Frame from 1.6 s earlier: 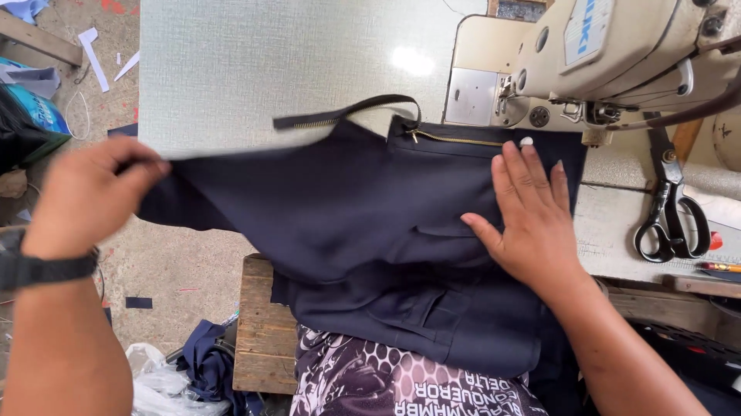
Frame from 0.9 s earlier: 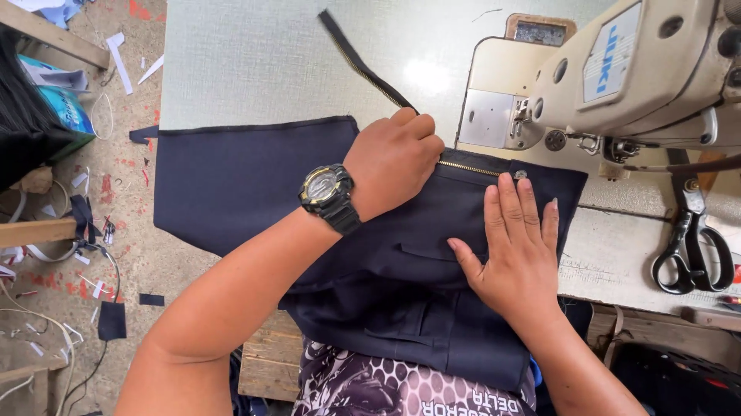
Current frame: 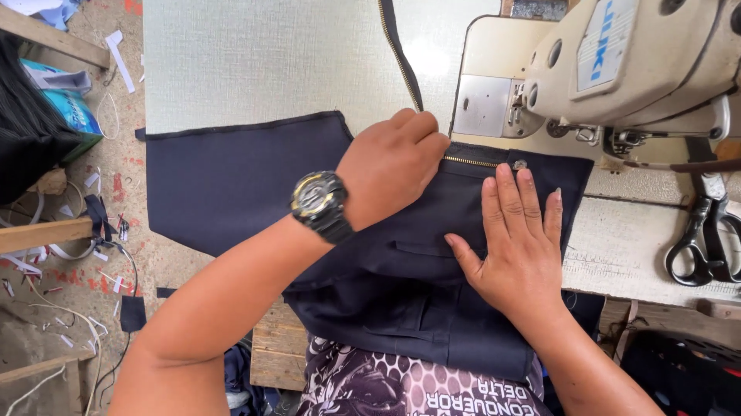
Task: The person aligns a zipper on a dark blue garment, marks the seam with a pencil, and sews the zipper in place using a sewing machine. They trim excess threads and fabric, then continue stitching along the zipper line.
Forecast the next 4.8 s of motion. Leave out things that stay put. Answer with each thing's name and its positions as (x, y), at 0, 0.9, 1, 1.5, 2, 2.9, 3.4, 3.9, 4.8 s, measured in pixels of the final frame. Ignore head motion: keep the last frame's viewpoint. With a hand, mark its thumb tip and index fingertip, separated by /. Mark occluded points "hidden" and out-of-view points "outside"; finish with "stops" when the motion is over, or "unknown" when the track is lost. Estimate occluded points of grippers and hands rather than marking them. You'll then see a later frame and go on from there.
dark blue trousers with zipper: (368, 240) (363, 233) (365, 237) (362, 232) (356, 231) (381, 251) (385, 237) (378, 226) (381, 239)
left hand: (437, 147)/(429, 156) (269, 32)/outside (351, 99)/(355, 75) (301, 176)/(287, 139) (253, 161)/(184, 116) (478, 165)/(495, 133) (507, 164)/(498, 165) (511, 139)/(498, 149) (497, 170)/(497, 176)
right hand: (448, 234)/(488, 179) (448, 237)/(488, 180) (447, 236)/(487, 180) (449, 237)/(489, 179) (449, 228)/(486, 170) (465, 216)/(495, 186) stops

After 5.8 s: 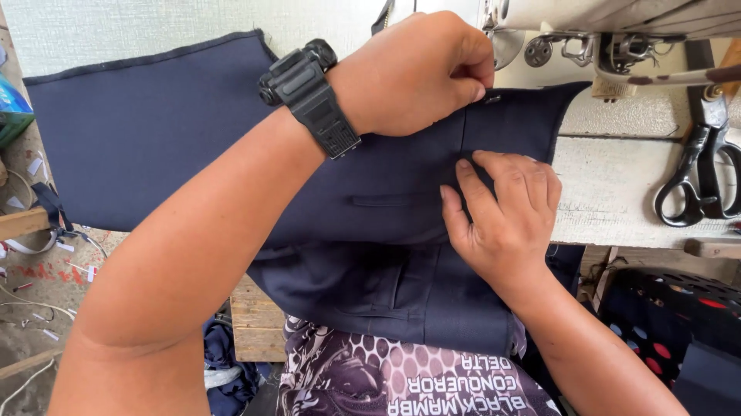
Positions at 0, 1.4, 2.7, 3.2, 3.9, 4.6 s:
dark blue trousers with zipper: (336, 196) (334, 239) (360, 210) (310, 175) (295, 147) (315, 173)
left hand: (473, 84)/(473, 96) (443, 136)/(450, 143) (332, 111)/(344, 80) (440, 154)/(466, 117) (442, 108)/(446, 107) (452, 158)/(484, 107)
right hand: (448, 181)/(461, 167) (481, 146)/(492, 129) (480, 125)/(488, 108) (483, 126)/(492, 104) stops

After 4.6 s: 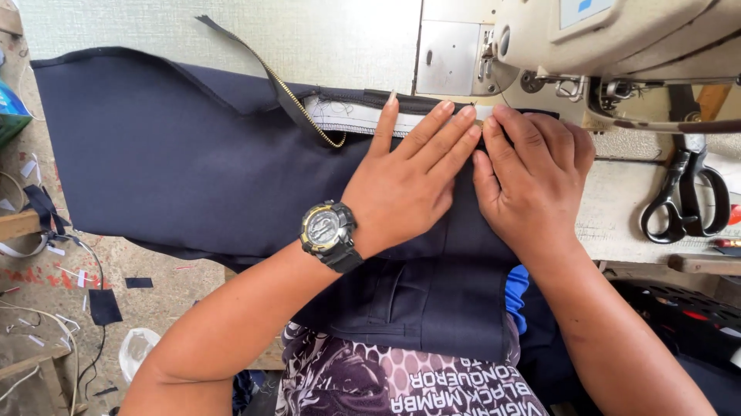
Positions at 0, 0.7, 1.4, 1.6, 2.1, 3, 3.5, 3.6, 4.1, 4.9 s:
dark blue trousers with zipper: (318, 185) (307, 171) (302, 168) (308, 166) (319, 176) (313, 148) stops
left hand: (448, 174)/(478, 128) (446, 168)/(471, 130) (421, 159)/(454, 116) (436, 173)/(469, 122) (458, 192)/(485, 126) (451, 167)/(475, 95) (448, 166)/(450, 118) (448, 165)/(450, 114) (452, 165)/(473, 90) (451, 166)/(473, 91)
right hand: (481, 143)/(486, 125) (476, 146)/(485, 125) (483, 152)/(496, 126) (484, 152)/(498, 127) (479, 144)/(489, 116) (505, 101)/(522, 105) (495, 113)/(497, 91) (496, 112)/(498, 90) (497, 110)/(497, 90) (491, 102)/(501, 63)

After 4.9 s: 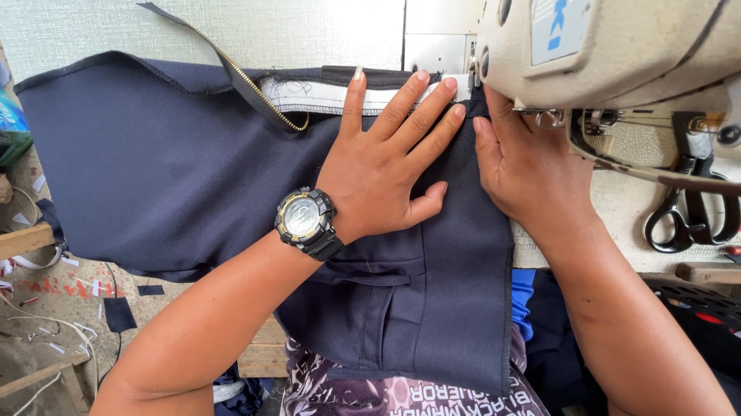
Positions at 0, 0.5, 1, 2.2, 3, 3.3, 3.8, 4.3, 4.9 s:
dark blue trousers with zipper: (301, 173) (300, 172) (303, 168) (413, 258) (443, 252) (442, 224) (451, 213) (441, 227) (430, 245)
left hand: (444, 183)/(463, 108) (445, 184)/(461, 108) (451, 181)/(472, 105) (457, 192)/(475, 122) (462, 194)/(491, 123) (444, 192)/(474, 122) (456, 195)/(485, 129) (457, 194)/(480, 126) (458, 197)/(486, 130)
right hand: (483, 116)/(492, 76) (483, 115)/(490, 73) (731, 200)/outside outside outside outside outside outside outside

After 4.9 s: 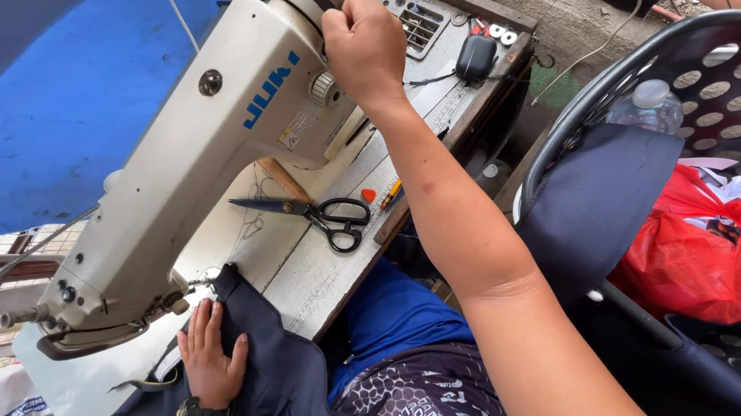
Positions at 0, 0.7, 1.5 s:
dark blue trousers with zipper: (261, 370) (254, 401) outside
right hand: (347, 22)/(358, 43) (362, 32)/(366, 37) (363, 132)/(349, 116)

